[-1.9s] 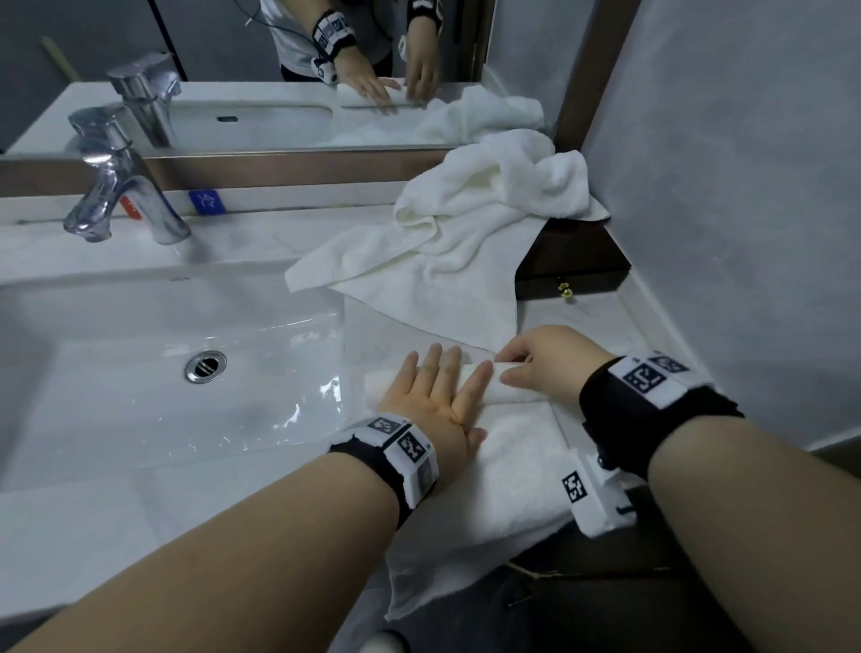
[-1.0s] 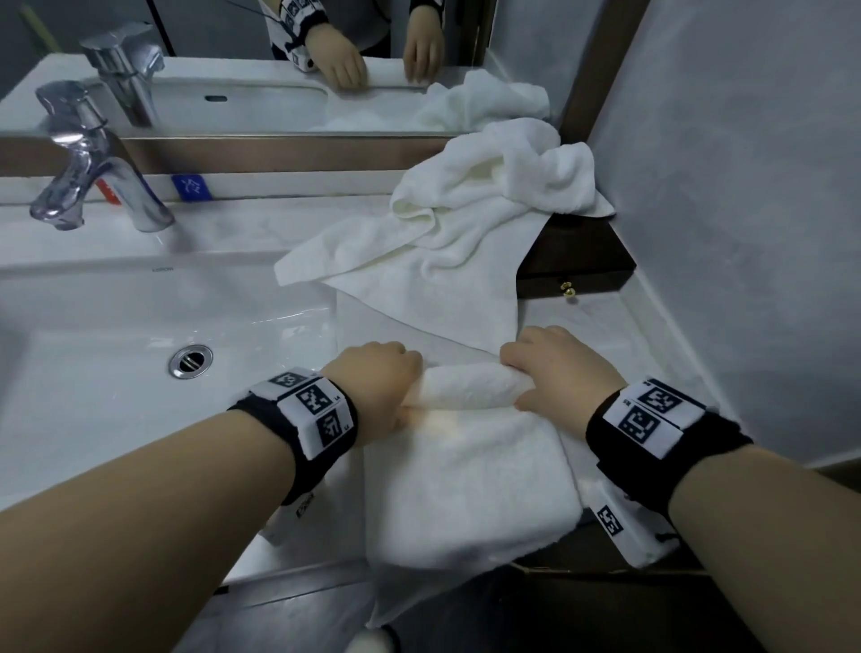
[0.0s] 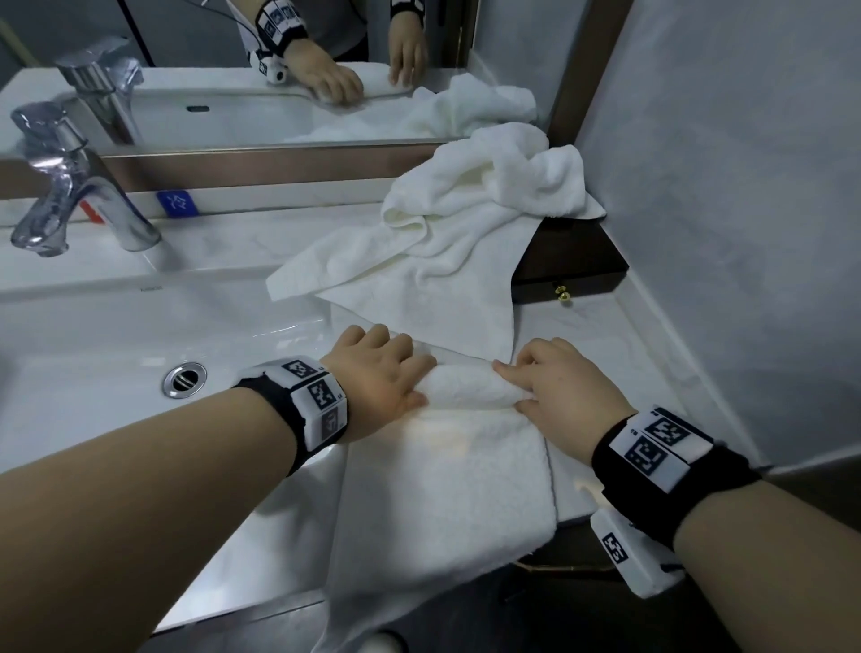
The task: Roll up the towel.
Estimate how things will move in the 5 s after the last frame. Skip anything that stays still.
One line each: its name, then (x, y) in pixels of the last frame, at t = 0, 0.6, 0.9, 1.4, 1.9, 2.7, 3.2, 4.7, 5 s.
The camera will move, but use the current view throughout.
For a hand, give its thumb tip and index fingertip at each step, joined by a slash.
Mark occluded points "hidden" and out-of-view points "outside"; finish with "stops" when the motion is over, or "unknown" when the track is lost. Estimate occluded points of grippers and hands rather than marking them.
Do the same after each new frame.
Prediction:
white folded hand towel: (447, 471) (443, 484) (445, 490) (442, 499) (444, 505) (431, 530) (427, 531) (433, 456) (436, 444)
left hand: (425, 392)/(427, 358) (419, 418)/(460, 369) (413, 403)/(449, 368) (429, 438)/(425, 408) (432, 455)/(432, 415) (432, 465)/(448, 424) (413, 490)/(417, 475) (401, 379)/(407, 344) (405, 359)/(414, 323)
right hand: (515, 394)/(490, 356) (493, 410)/(495, 399) (491, 419)/(492, 396) (487, 440)/(484, 398) (479, 434)/(482, 418) (465, 475)/(486, 450) (474, 486)/(482, 450) (472, 371)/(464, 346) (463, 350)/(466, 326)

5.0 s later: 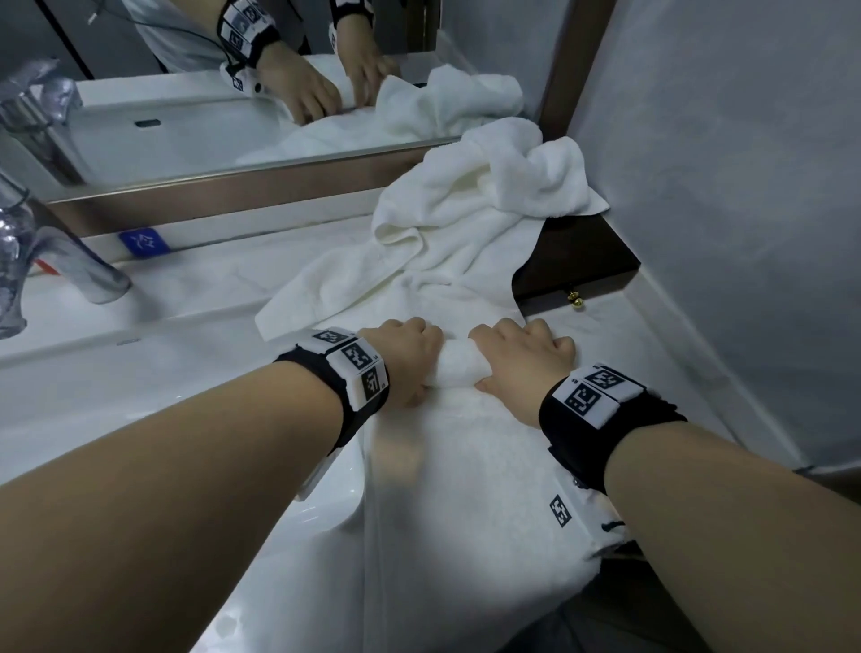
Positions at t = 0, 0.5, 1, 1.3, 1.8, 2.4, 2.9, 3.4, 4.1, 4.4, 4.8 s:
white folded hand towel: (464, 478) (463, 485) (462, 493) (456, 489) (458, 502) (461, 515) (448, 516) (448, 530) (441, 540) stops
left hand: (421, 393)/(425, 350) (420, 386)/(427, 340) (419, 381)/(427, 341) (380, 397)/(379, 340) (384, 501)/(373, 490) (382, 566)/(371, 609) (354, 571)/(341, 568) (365, 614)/(343, 586) (346, 650)/(332, 635) (318, 628)/(312, 646) (326, 648)/(315, 644)
right hand: (478, 371)/(479, 347) (486, 373)/(476, 313) (501, 382)/(453, 332) (510, 404)/(450, 342) (503, 444)/(449, 369) (493, 443)/(453, 377) stops

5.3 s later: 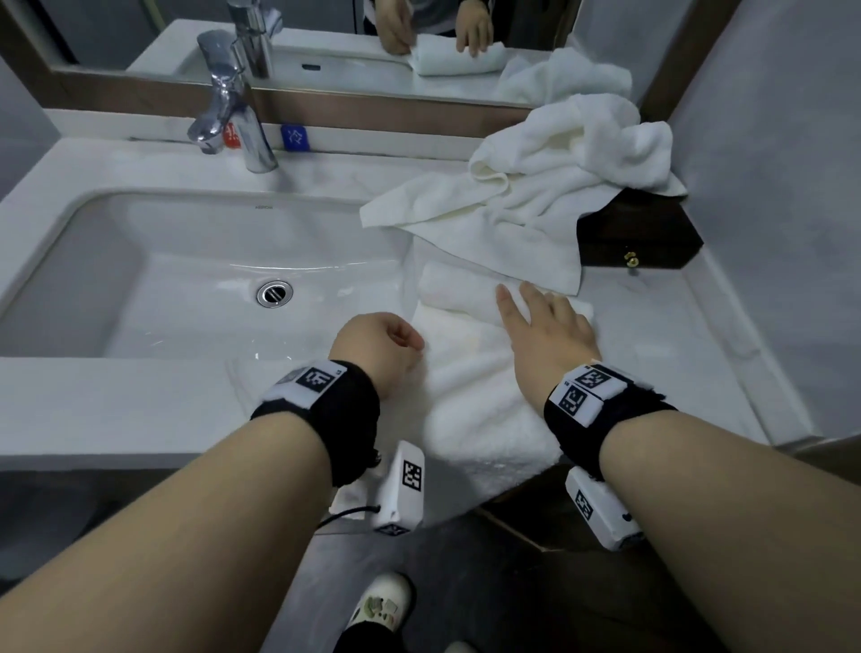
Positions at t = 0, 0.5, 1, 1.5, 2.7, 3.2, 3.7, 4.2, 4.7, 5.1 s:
white folded hand towel: (474, 388) (474, 382) (479, 383) (472, 379) (468, 370) (478, 361) (488, 344) (487, 349) (490, 358) (483, 369)
left hand: (414, 357)/(420, 350) (429, 315)/(409, 319) (411, 309)/(406, 292) (444, 274)/(440, 272) (435, 306)/(432, 294) (445, 304)/(447, 296) (479, 282)/(476, 257) (468, 281)/(483, 261) (503, 283)/(504, 266) (498, 301)/(529, 261)
right hand: (531, 353)/(505, 285) (523, 344)/(505, 280) (517, 331)/(503, 276) (525, 333)/(500, 280) (464, 372)/(481, 320) (484, 366)/(508, 322) (500, 330)/(525, 292) (500, 339)/(529, 314) (506, 351)/(541, 316) (499, 364)/(533, 331)

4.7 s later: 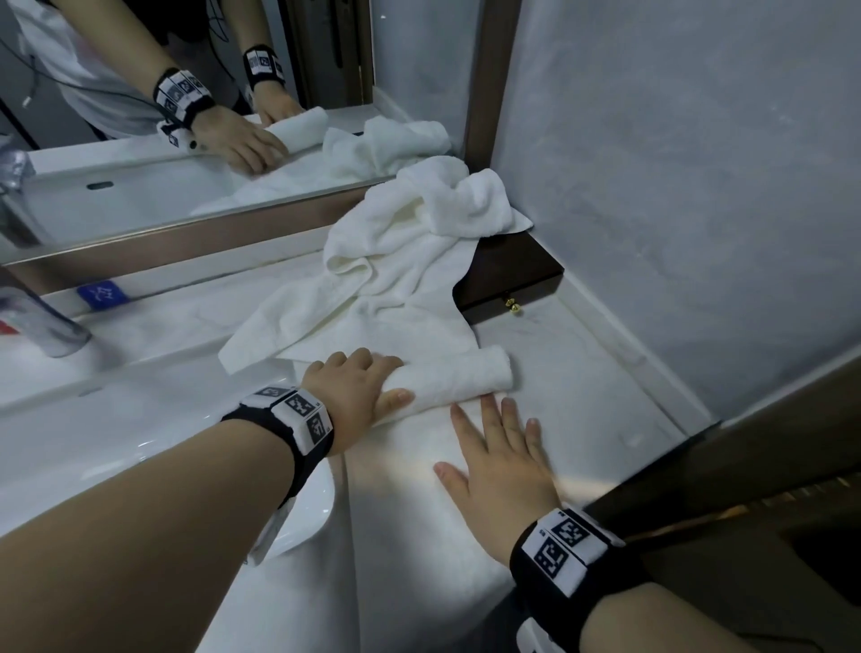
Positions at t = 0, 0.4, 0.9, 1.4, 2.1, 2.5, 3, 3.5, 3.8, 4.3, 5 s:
white folded hand towel: (425, 471) (423, 491) (427, 505) (431, 510) (430, 497) (436, 503) (446, 505) (441, 497) (442, 496) (459, 507) (468, 532)
left hand: (408, 388)/(401, 360) (410, 409)/(424, 356) (426, 442)/(438, 381) (407, 429)/(432, 381) (365, 430)/(415, 357) (425, 415)/(431, 366) (424, 439)/(406, 426) (412, 418)/(400, 381) (402, 416)/(408, 386) (479, 475)/(463, 378) (493, 489)/(474, 394)
right hand: (439, 461)/(457, 402) (437, 483)/(456, 421) (460, 498)/(488, 429) (462, 504)/(484, 439) (499, 487)/(511, 442) (501, 492)/(510, 451) (512, 502)/(530, 484) (512, 470)/(539, 484) (510, 471)/(544, 495) (517, 507)/(525, 507) (549, 531)/(539, 565)

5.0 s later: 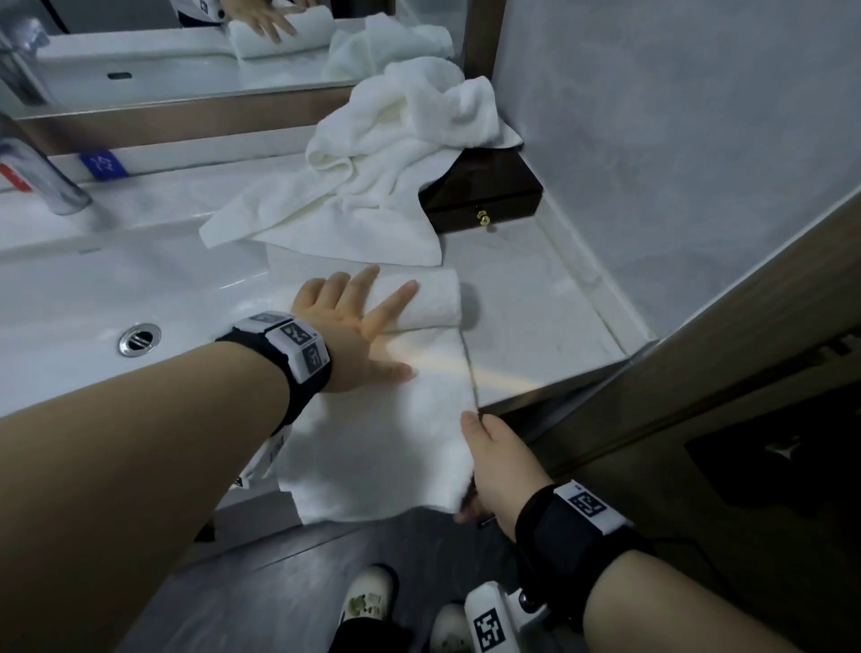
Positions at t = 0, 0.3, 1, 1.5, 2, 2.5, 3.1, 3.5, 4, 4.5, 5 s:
white folded hand towel: (390, 397) (390, 392) (385, 379) (380, 377) (369, 376) (371, 377) (361, 378) (357, 379) (354, 385) (354, 384) (351, 390)
left hand: (418, 364)/(414, 277) (419, 363)/(413, 276) (387, 348)/(410, 279) (324, 333)/(337, 274) (309, 424)/(285, 447) (269, 425)/(261, 438) (269, 273)/(282, 293) (299, 332)/(300, 322) (288, 350)/(287, 319) (286, 355)/(311, 316) (340, 368)/(341, 325)
right hand: (465, 408)/(454, 439) (449, 429)/(448, 444) (459, 354)/(456, 351) (395, 312)/(395, 273) (397, 316)/(397, 281) (402, 315)/(405, 290) (422, 341)/(408, 305) (446, 352)/(401, 315) (415, 305)/(418, 292) (402, 345)/(417, 312) (391, 372)/(394, 326)

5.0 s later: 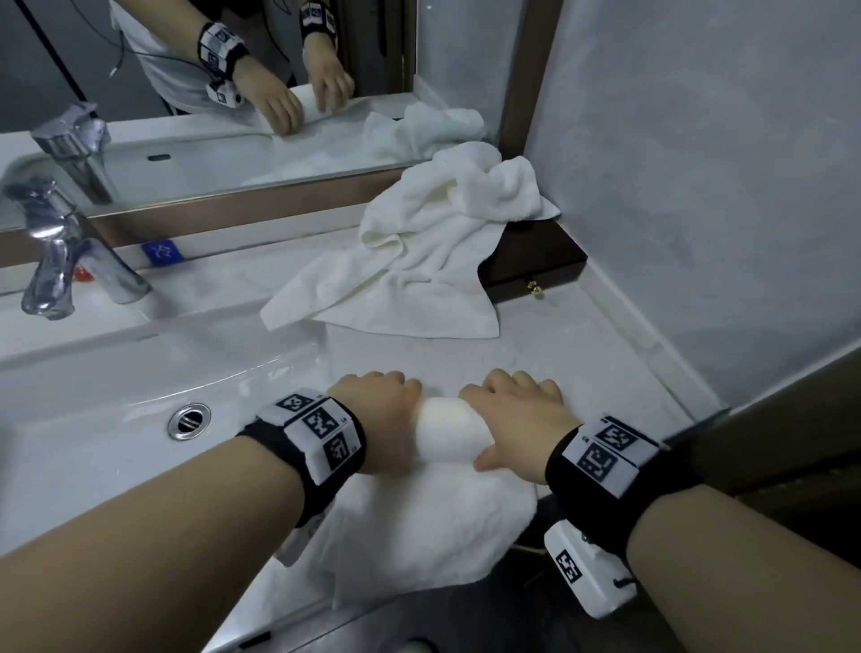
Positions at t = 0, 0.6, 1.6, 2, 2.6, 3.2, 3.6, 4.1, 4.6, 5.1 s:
white folded hand towel: (433, 478) (453, 426) (432, 409) (428, 403) (434, 402) (432, 398) (426, 394) (432, 402) (440, 414) (444, 422)
left hand: (421, 455)/(415, 409) (438, 406)/(410, 376) (402, 397)/(401, 355) (412, 396)/(403, 350) (426, 385)/(402, 345) (413, 386)/(403, 350) (415, 383)/(411, 340) (447, 379)/(417, 328) (433, 401)/(414, 362) (456, 407)/(434, 342)
right hand: (472, 457)/(469, 407) (484, 398)/(536, 341) (449, 436)/(475, 381) (406, 467)/(421, 402) (395, 466)/(383, 412) (382, 475)/(369, 428) (433, 440)/(431, 389) (498, 429)/(511, 411) (511, 437)/(525, 447) (522, 451)/(528, 449)

